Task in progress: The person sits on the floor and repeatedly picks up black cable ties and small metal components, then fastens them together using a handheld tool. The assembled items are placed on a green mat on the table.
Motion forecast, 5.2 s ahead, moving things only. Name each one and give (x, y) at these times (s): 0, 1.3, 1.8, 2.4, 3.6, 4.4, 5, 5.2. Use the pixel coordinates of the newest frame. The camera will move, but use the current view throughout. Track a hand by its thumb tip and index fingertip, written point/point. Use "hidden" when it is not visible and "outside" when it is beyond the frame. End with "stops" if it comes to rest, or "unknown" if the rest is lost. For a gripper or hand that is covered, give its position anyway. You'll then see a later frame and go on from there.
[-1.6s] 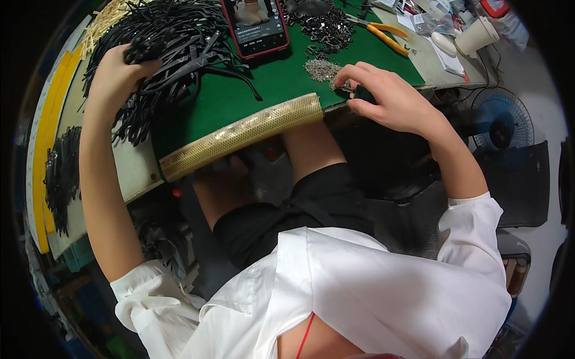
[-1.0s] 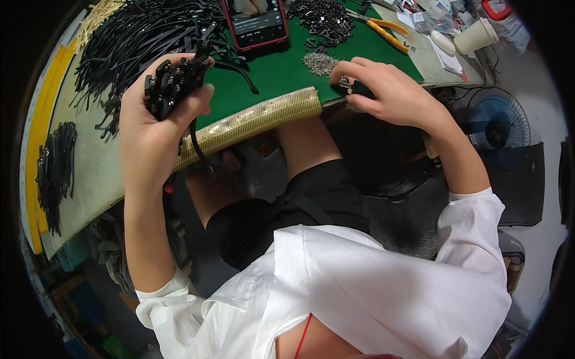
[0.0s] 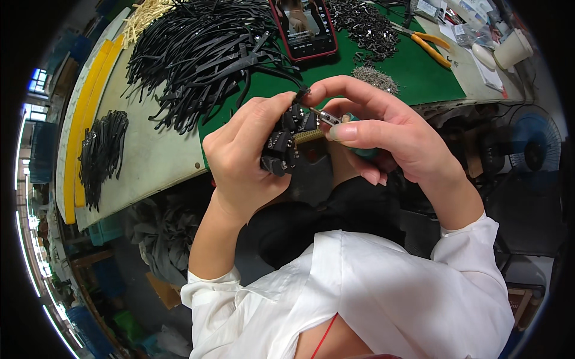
teal-handled screwdriver: (349, 128) (402, 99) (400, 101) (399, 101) (340, 120) (325, 107) (330, 128) (334, 127)
bundle of black eyeglass temples: (286, 139) (232, 61) (228, 70) (241, 80) (258, 115) (263, 113) (99, 152) (94, 154)
left hand: (288, 123)/(293, 93) (217, 70)/(218, 51) (245, 75)/(254, 53) (269, 88)/(265, 65) (285, 103)/(273, 81) (263, 105)/(260, 81) (132, 135)/(112, 139) (142, 121)/(121, 127)
right hand: (338, 124)/(311, 102) (396, 104)/(390, 82) (398, 109)/(389, 92) (397, 108)/(386, 91) (323, 114)/(300, 87) (307, 117)/(314, 73) (315, 140)/(304, 85) (324, 139)/(311, 96)

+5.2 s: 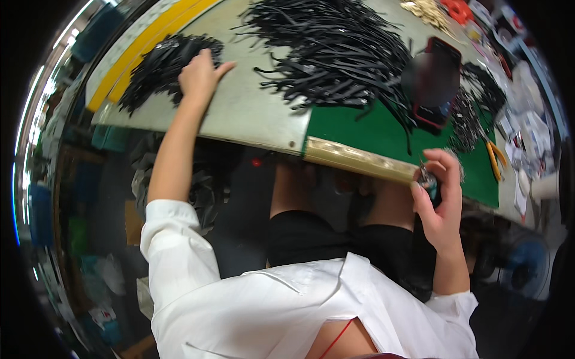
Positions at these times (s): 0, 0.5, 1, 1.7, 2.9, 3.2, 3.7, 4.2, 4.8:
teal-handled screwdriver: (428, 183) (434, 188) (450, 192) (459, 180) (453, 183) (454, 182) (453, 178) (436, 186) (421, 179)
bundle of black eyeglass temples: (169, 61) (165, 59) (194, 62) stops
small bunch of black eyeglass temples: hidden hidden hidden (395, 138) (394, 138) (394, 138) (396, 133) (409, 150) (407, 147)
left hand: (233, 65)/(207, 56) (220, 47)/(192, 37) (361, 80)/(370, 76) (393, 152)/(401, 137) (396, 150)/(400, 133) (396, 151)/(401, 133) (398, 147)/(401, 132) (409, 156)/(411, 148) (395, 155)/(402, 151)
right hand: (414, 187)/(426, 152) (419, 191)/(429, 161) (440, 193)/(451, 168) (454, 182)/(454, 165) (450, 188)/(451, 167) (451, 186)/(450, 171) (450, 181)/(449, 165) (431, 184)/(425, 160) (409, 173)/(423, 156)

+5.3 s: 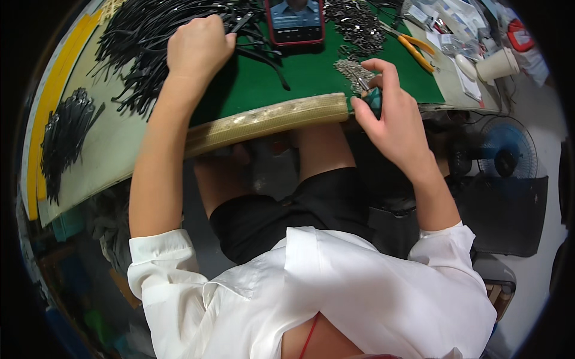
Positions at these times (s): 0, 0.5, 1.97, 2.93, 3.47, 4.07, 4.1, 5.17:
teal-handled screwdriver: (370, 98) (370, 98) (326, 112) (378, 99) (377, 99) (371, 98) (372, 98) (329, 127)
small bunch of black eyeglass temples: (242, 48) (215, 21) (286, 97) (210, 54) (197, 53) (216, 68) (217, 67) (283, 130)
left hand: (231, 34)/(212, 32) (225, 29)/(221, 17) (264, 108)/(280, 85) (202, 56)/(198, 47) (181, 57)/(199, 27) (212, 76)/(228, 37) (213, 77)/(229, 37) (267, 115)/(277, 84)
right hand: (356, 102)/(366, 69) (365, 105)/(359, 87) (304, 111)/(312, 83) (373, 108)/(367, 91) (373, 105)/(365, 88) (368, 102)/(360, 86) (367, 102)/(359, 85) (316, 102)/(301, 90)

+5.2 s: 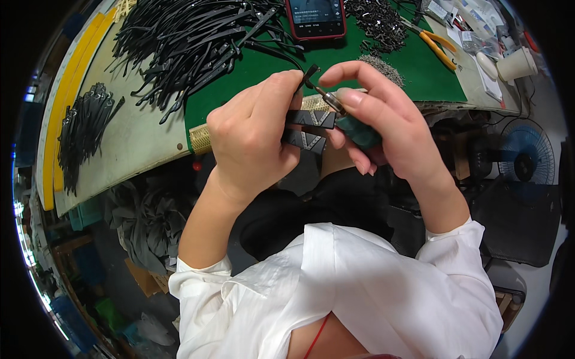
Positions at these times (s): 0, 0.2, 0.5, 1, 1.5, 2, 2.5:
teal-handled screwdriver: (352, 124) (344, 110) (346, 91) (379, 85) (400, 93) (400, 95) (391, 91)
small bunch of black eyeglass temples: (305, 126) (302, 123) (316, 81) outside outside (222, 5) (252, 53)
left hand: (289, 110)/(298, 79) (289, 108)/(294, 82) (291, 71)/(292, 57) (281, 4)/outside outside (250, 2)/outside (277, 49)/(273, 26)
right hand: (339, 98)/(324, 86) (324, 109)/(329, 77) (326, 101)/(338, 52) (361, 87)/(362, 58) (396, 99)/(388, 79) (395, 101)/(386, 82) (389, 98)/(378, 80)

